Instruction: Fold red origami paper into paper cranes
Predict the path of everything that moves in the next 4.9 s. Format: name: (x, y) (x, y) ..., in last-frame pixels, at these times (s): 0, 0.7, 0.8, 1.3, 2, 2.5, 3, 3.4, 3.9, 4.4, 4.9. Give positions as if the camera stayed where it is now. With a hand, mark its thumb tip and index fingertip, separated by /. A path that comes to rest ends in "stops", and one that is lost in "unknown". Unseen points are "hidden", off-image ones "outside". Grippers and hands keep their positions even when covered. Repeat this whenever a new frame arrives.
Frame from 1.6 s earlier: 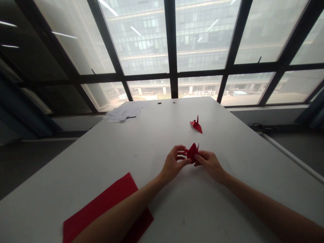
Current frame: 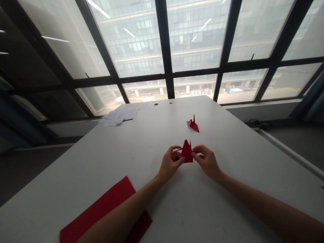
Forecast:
left hand: (187, 158)/(182, 148) (188, 158)/(187, 152) (190, 161)/(189, 153) (184, 154)/(187, 151) (189, 160)/(188, 152) (185, 157)/(184, 152) (183, 154)/(186, 154) (187, 157)/(187, 156) (187, 157)/(187, 155) (187, 159)/(179, 151) (186, 160)/(180, 149)
right hand: (192, 153)/(193, 151) (191, 155)/(191, 153) (191, 155)/(190, 153) (191, 156)/(189, 157) (188, 158)/(187, 151) (190, 156)/(189, 149) (189, 158)/(188, 150) (189, 158)/(187, 150) (189, 158)/(188, 148) (188, 160)/(191, 147) (189, 160)/(192, 154)

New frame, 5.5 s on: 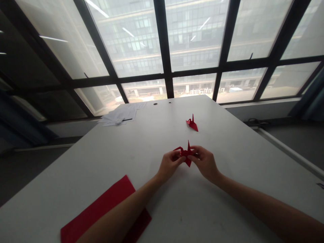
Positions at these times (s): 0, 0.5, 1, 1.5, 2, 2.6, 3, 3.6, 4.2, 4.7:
right hand: (189, 155)/(189, 149) (188, 156)/(188, 152) (187, 157)/(188, 157) (187, 157)/(187, 157) (187, 157)/(187, 157) (187, 157)/(186, 156) (188, 155)/(188, 158) (188, 155)/(189, 158) (189, 154)/(189, 157) (187, 156)/(186, 155)

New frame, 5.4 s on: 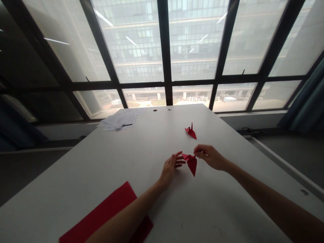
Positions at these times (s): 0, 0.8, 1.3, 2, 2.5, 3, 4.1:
red origami crane: (191, 161) (194, 165) (193, 165) (197, 162) (205, 126) (201, 130) (202, 129)
red origami paper sheet: (108, 224) (108, 224) (108, 224) (108, 224) (108, 224) (108, 224) (120, 230)
left hand: (174, 153)/(182, 151) (185, 168)/(188, 161) (186, 170)/(191, 166) (176, 162)/(177, 155) (176, 162)/(178, 155) (176, 162)/(178, 156) (124, 183)/(130, 183)
right hand: (196, 154)/(195, 156) (196, 158)/(193, 159) (202, 172)/(193, 155) (198, 151)/(197, 153) (207, 118)/(208, 119) (202, 122)/(204, 120) (146, 224)/(137, 214)

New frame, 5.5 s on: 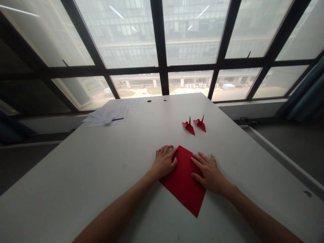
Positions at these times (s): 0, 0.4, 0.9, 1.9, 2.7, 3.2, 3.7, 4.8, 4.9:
red origami paper sheet: (184, 175) (185, 175) (189, 166) (191, 167) (189, 171) (190, 172) (186, 162) (192, 188) (193, 188)
left hand: (175, 158)/(178, 148) (185, 167)/(183, 149) (182, 160)/(171, 143) (182, 183)/(183, 152) (185, 187)/(184, 156) (189, 182)/(190, 157) (192, 165)/(191, 164) (194, 168)/(189, 159) (191, 166)/(183, 153)
right hand: (194, 173)/(190, 158) (195, 176)/(190, 159) (205, 164)/(199, 153) (205, 170)/(201, 156) (203, 187)/(197, 157) (204, 171)/(200, 153) (200, 163)/(197, 161) (200, 164)/(199, 168) (201, 164)/(199, 168)

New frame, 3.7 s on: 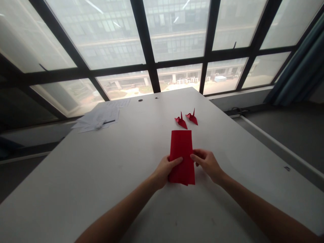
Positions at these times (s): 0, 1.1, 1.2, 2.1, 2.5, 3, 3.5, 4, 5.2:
red origami paper sheet: (182, 157) (188, 177) (189, 177) (193, 183) stops
left hand: (184, 158)/(183, 157) (186, 160)/(182, 153) (183, 159)/(176, 148) (187, 182)/(195, 163) (190, 183)/(195, 162) (193, 183)/(195, 161) unknown
right hand: (190, 155)/(189, 154) (192, 156)/(191, 160) (192, 156)/(191, 160) (202, 166)/(196, 159) stops

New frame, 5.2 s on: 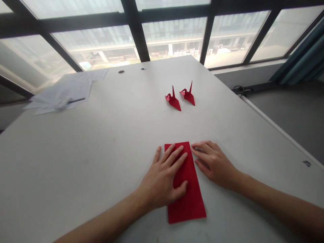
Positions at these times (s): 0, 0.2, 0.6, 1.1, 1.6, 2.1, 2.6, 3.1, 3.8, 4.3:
right hand: (198, 160)/(188, 152) (195, 164)/(189, 151) (194, 166)/(189, 151) (194, 166)/(189, 151) (201, 163)/(194, 161) (214, 179)/(206, 176) (219, 180)/(207, 172) (207, 185)/(200, 179) (206, 201)/(192, 180) (217, 162)/(215, 176)

